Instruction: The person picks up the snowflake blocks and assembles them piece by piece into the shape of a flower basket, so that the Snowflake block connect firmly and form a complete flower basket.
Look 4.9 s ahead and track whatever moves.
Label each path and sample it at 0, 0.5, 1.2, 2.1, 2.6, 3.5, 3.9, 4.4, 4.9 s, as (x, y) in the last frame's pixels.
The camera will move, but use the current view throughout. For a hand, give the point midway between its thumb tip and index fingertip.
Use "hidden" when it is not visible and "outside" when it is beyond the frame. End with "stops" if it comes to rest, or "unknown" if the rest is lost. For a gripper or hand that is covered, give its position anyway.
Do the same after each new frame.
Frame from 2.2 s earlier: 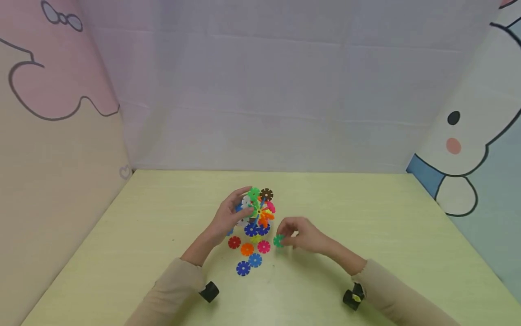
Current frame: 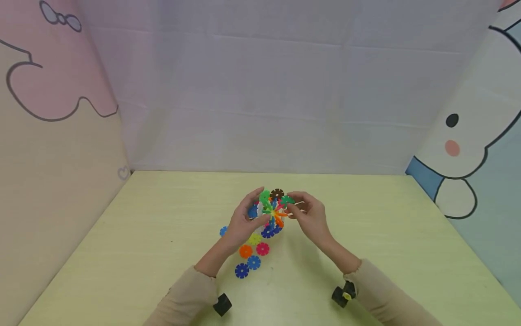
multicolored snowflake block basket: (269, 214) (268, 222) (238, 205) (243, 210) (261, 214) (265, 218) (265, 217) (263, 217) (262, 223)
brown snowflake block: (277, 195) (271, 204) (239, 187) (245, 190) (263, 194) (266, 200) (264, 198) (261, 200) (258, 209)
green snowflake block: (287, 201) (283, 206) (251, 189) (257, 193) (275, 198) (278, 201) (277, 199) (274, 199) (270, 205)
pink snowflake block: (263, 249) (263, 249) (263, 249) (270, 248) (289, 210) (288, 208) (287, 207) (284, 207) (282, 209)
left hand: (266, 202) (263, 211) (231, 193) (237, 197) (254, 201) (263, 207) (263, 206) (263, 209) (265, 213)
right hand: (285, 202) (281, 205) (262, 246) (269, 248) (288, 209) (287, 207) (286, 206) (283, 206) (280, 208)

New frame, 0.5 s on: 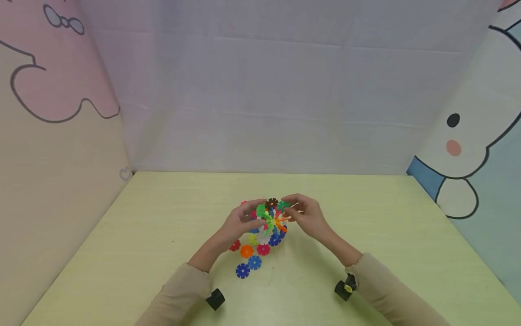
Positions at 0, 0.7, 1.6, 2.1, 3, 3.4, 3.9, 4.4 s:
multicolored snowflake block basket: (269, 222) (239, 205) (244, 210) (262, 214) (266, 218) (266, 217) (263, 217) (263, 223)
brown snowflake block: (272, 204) (240, 187) (245, 190) (264, 194) (266, 200) (265, 198) (261, 200) (259, 210)
green snowflake block: (283, 206) (251, 189) (258, 193) (276, 198) (278, 201) (278, 199) (274, 199) (271, 205)
pink snowflake block: (264, 249) (264, 249) (271, 248) (290, 210) (288, 208) (287, 207) (285, 207) (282, 209)
left hand: (264, 211) (232, 193) (237, 197) (254, 201) (264, 207) (264, 206) (263, 209) (265, 213)
right hand: (281, 205) (263, 246) (269, 248) (288, 209) (287, 207) (286, 206) (284, 206) (280, 209)

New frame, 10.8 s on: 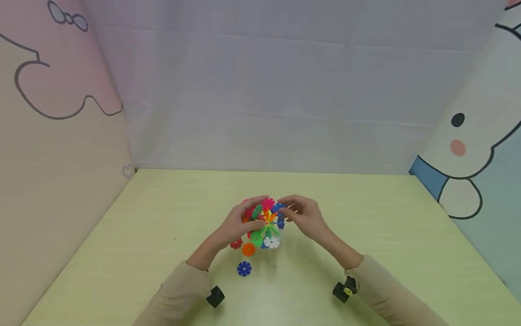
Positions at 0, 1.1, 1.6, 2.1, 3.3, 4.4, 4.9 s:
multicolored snowflake block basket: (265, 224) (231, 216) (246, 217) (258, 219) (257, 216) (237, 214) (250, 206)
green snowflake block: (257, 212) (221, 204) (237, 206) (249, 208) (245, 209) (224, 205) (237, 198)
pink snowflake block: (268, 205) (231, 197) (247, 198) (259, 199) (253, 198) (231, 195) (242, 189)
light blue snowflake block: (278, 209) (243, 200) (259, 202) (271, 203) (264, 198) (243, 195) (254, 187)
pink snowflake block: hidden (266, 224) (278, 217) (283, 214) (274, 208) (253, 203) (265, 194)
yellow snowflake block: (269, 214) (269, 214) (269, 214) hidden hidden (272, 216) (278, 208)
left hand: (265, 210) (229, 202) (245, 204) (256, 205) (252, 206) (231, 201) (243, 196)
right hand: (277, 207) (265, 225) (276, 216) (282, 211) (274, 206) (271, 217) (277, 205)

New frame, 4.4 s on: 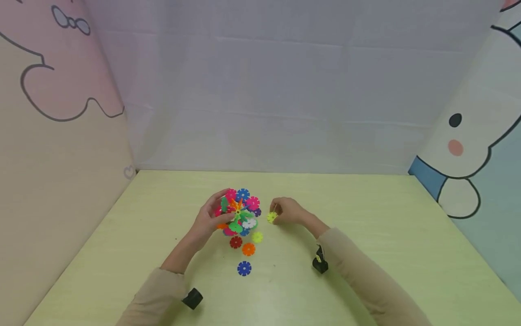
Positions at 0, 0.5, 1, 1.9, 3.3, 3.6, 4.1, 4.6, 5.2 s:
multicolored snowflake block basket: (237, 214) (249, 205) (261, 204) (263, 204) (272, 213) (273, 217) (290, 210) (317, 210) (343, 212)
green snowflake block: (224, 205) (237, 198) (250, 200) hidden (259, 207) (259, 212) (276, 207) (304, 207) (331, 210)
pink snowflake block: (231, 195) (242, 189) (255, 188) (256, 189) (263, 196) (263, 202) (280, 197) (305, 198) (331, 199)
light blue snowflake block: (243, 195) (253, 187) (265, 186) (266, 185) (275, 195) (274, 199) (290, 194) (315, 195) (339, 196)
pink snowflake block: (253, 203) (265, 194) (275, 193) (276, 191) (286, 202) (286, 206) (301, 199) (326, 198) (351, 198)
yellow snowflake block: (272, 216) (278, 207) (283, 205) (282, 201) (291, 212) (291, 216) (306, 208) (333, 207) (359, 206)
left hand: (231, 201) (243, 196) (256, 197) (259, 199) (266, 209) (267, 214) (283, 208) (308, 207) (333, 210)
right hand: (271, 218) (277, 205) (282, 203) (282, 201) (282, 208) (283, 212) (299, 206) (327, 204) (356, 205)

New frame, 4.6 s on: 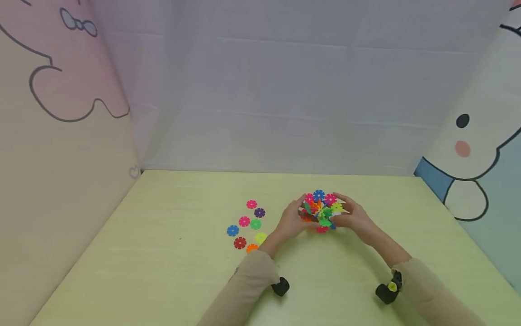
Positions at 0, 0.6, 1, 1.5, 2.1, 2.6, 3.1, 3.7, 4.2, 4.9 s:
multicolored snowflake block basket: (321, 211) (348, 213) stops
green snowflake block: (308, 208) (335, 211) hidden hidden hidden hidden hidden hidden hidden hidden
pink snowflake block: (309, 198) (335, 200) stops
light blue snowflake block: (319, 196) (344, 197) stops
pink snowflake block: (331, 199) (356, 199) stops
yellow snowflake block: (337, 208) (364, 208) stops
dark blue snowflake block: (248, 269) (248, 269) (248, 269) (248, 269) (248, 269) (248, 270) (242, 255) (244, 227) (255, 223) (260, 221)
yellow snowflake block: (261, 238) (261, 238) (261, 238) (261, 238) (261, 238) (261, 238) (261, 238) (267, 235) (271, 223) (271, 221)
left hand: (312, 208) (338, 212) (337, 216) (294, 209) (247, 251) (247, 270) (242, 260) (248, 229) (259, 221) (265, 220)
right hand: (331, 205) (361, 207) (364, 210) (350, 203) (311, 221) (288, 226) (259, 235) (266, 233) (269, 222) (271, 221)

